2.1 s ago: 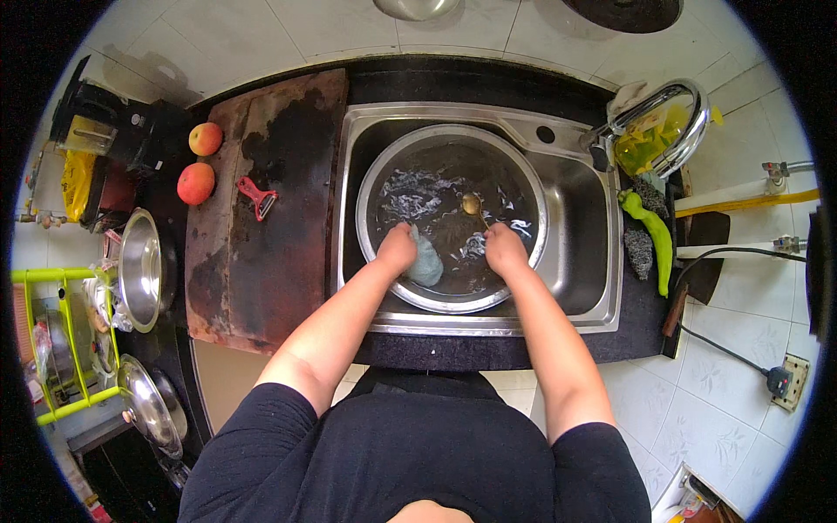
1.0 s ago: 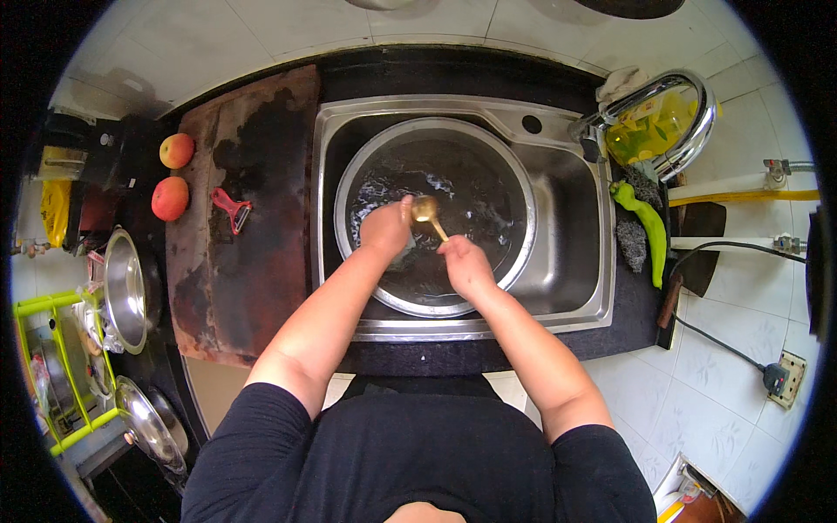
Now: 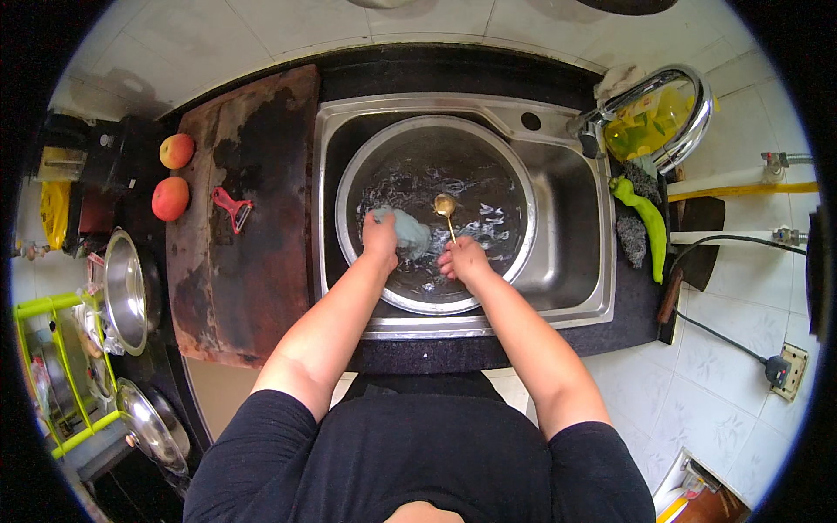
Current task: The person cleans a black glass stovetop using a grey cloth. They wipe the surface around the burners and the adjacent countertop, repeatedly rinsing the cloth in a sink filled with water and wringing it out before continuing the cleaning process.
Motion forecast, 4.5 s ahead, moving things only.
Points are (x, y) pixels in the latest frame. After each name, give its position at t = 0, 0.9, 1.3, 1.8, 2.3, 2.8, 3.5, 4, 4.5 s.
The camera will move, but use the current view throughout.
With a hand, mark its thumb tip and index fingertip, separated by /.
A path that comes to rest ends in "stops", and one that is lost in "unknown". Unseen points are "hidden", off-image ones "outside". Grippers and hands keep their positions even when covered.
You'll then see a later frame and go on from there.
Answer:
small gold spoon: (447, 213) (433, 232) (542, 236) (614, 441) outside outside hidden hidden hidden
light blue cloth: (405, 230) (399, 236) (396, 239) (376, 197) (434, 182) (470, 185) (455, 264) (446, 233) (414, 231)
left hand: (393, 212)/(385, 208) (426, 235)/(428, 225) (409, 246)/(401, 232) (371, 174)/(384, 182) (442, 164)/(454, 165) (471, 175)/(487, 171) (429, 242)/(441, 223) (422, 241)/(414, 218) (403, 241)/(395, 227)
right hand: (451, 245)/(445, 246) (441, 234)/(439, 221) (555, 246)/(554, 233) (610, 460)/(603, 455) outside outside (575, 466)/(574, 460) (483, 329)/(480, 320) (417, 238)/(419, 235)

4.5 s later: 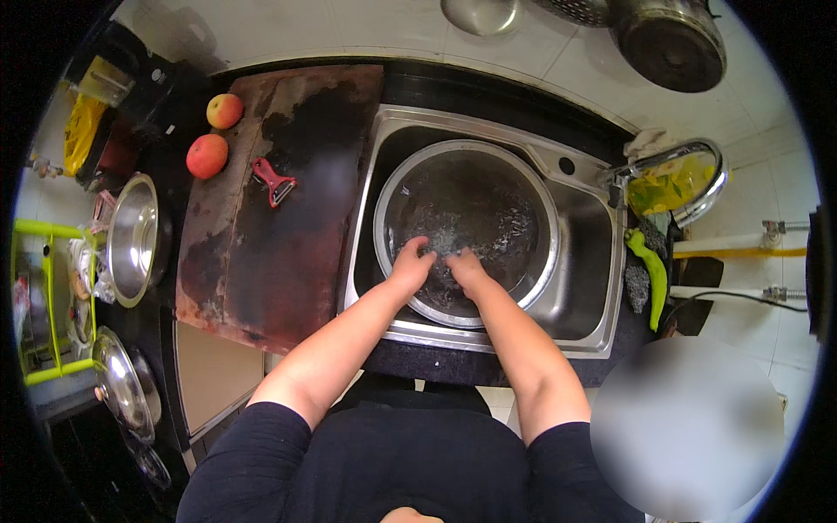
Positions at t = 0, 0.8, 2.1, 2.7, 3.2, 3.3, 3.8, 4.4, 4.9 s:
light blue cloth: (442, 246) (461, 251) (494, 269) (436, 298) (384, 324) (357, 361) (266, 504) (227, 493) (165, 459)
grey cloth: hidden hidden hidden hidden (383, 366) (367, 400) (267, 511) outside outside
left hand: (432, 253)/(425, 238) (447, 245)/(437, 229) (517, 243)/(518, 241) (492, 235)/(490, 243) (386, 380)/(364, 342) (365, 398)/(346, 370) (276, 516)/(274, 504) outside outside
right hand: (443, 254)/(443, 251) (482, 268)/(487, 255) (463, 288)/(462, 283) (464, 285)/(475, 270) (398, 322)/(376, 308) (362, 361)/(342, 336) (254, 503)/(251, 495) (211, 493)/(215, 488) (176, 467)/(166, 455)

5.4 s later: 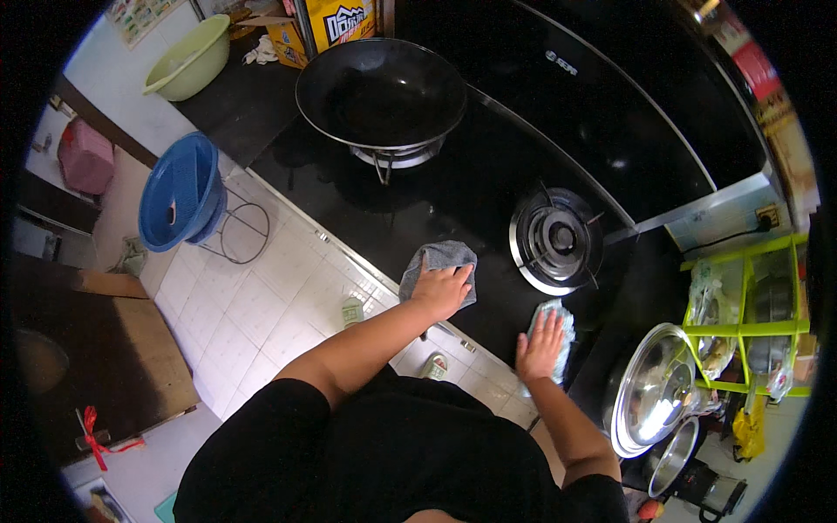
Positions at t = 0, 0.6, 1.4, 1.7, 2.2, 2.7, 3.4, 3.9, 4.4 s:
light blue cloth: (551, 337) (368, 210) (451, 226) (476, 170) (523, 163) (493, 178) (577, 206) (600, 290) (579, 368)
grey cloth: (439, 271) (293, 164) (337, 221) (355, 225) (373, 220) (373, 220) (383, 212) (374, 206) (373, 203)
left hand: (468, 286)/(467, 267) (311, 163)/(303, 149) (362, 237)/(362, 217) (381, 234)/(379, 217) (398, 230)/(396, 212) (398, 230)/(396, 216) (390, 230)/(386, 213) (387, 226)/(387, 205) (384, 222)/(384, 200)
right hand: (520, 336)/(543, 314) (325, 225)/(341, 191) (429, 213)/(440, 191) (449, 162)/(456, 136) (511, 157)/(504, 141) (480, 159)/(460, 145) (582, 215)/(581, 207) (594, 304)/(597, 296) (581, 360)/(588, 359)

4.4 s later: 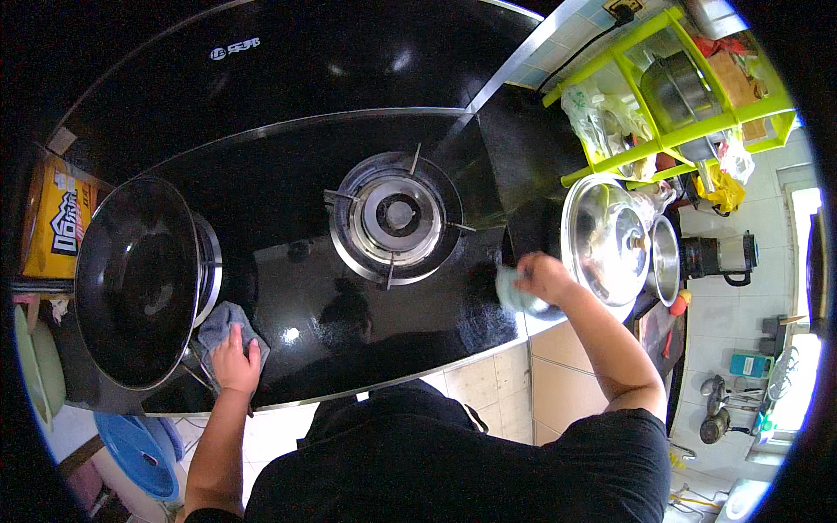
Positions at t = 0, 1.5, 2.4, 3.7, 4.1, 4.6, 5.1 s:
light blue cloth: (521, 290) (308, 192) (371, 333) (429, 331) stops
grey cloth: (230, 339) (247, 352) (271, 277) (285, 231) (285, 231) (284, 219) (296, 258)
left hand: (253, 343)/(234, 324) (270, 338)/(252, 318) (299, 277)/(288, 258) (320, 223)/(299, 204) (321, 220)/(298, 201) (319, 211)/(295, 193) (330, 256)/(318, 237)
right hand: (516, 284)/(523, 274) (305, 190)/(298, 180) (375, 347)/(363, 332) (431, 343)/(431, 331) stops

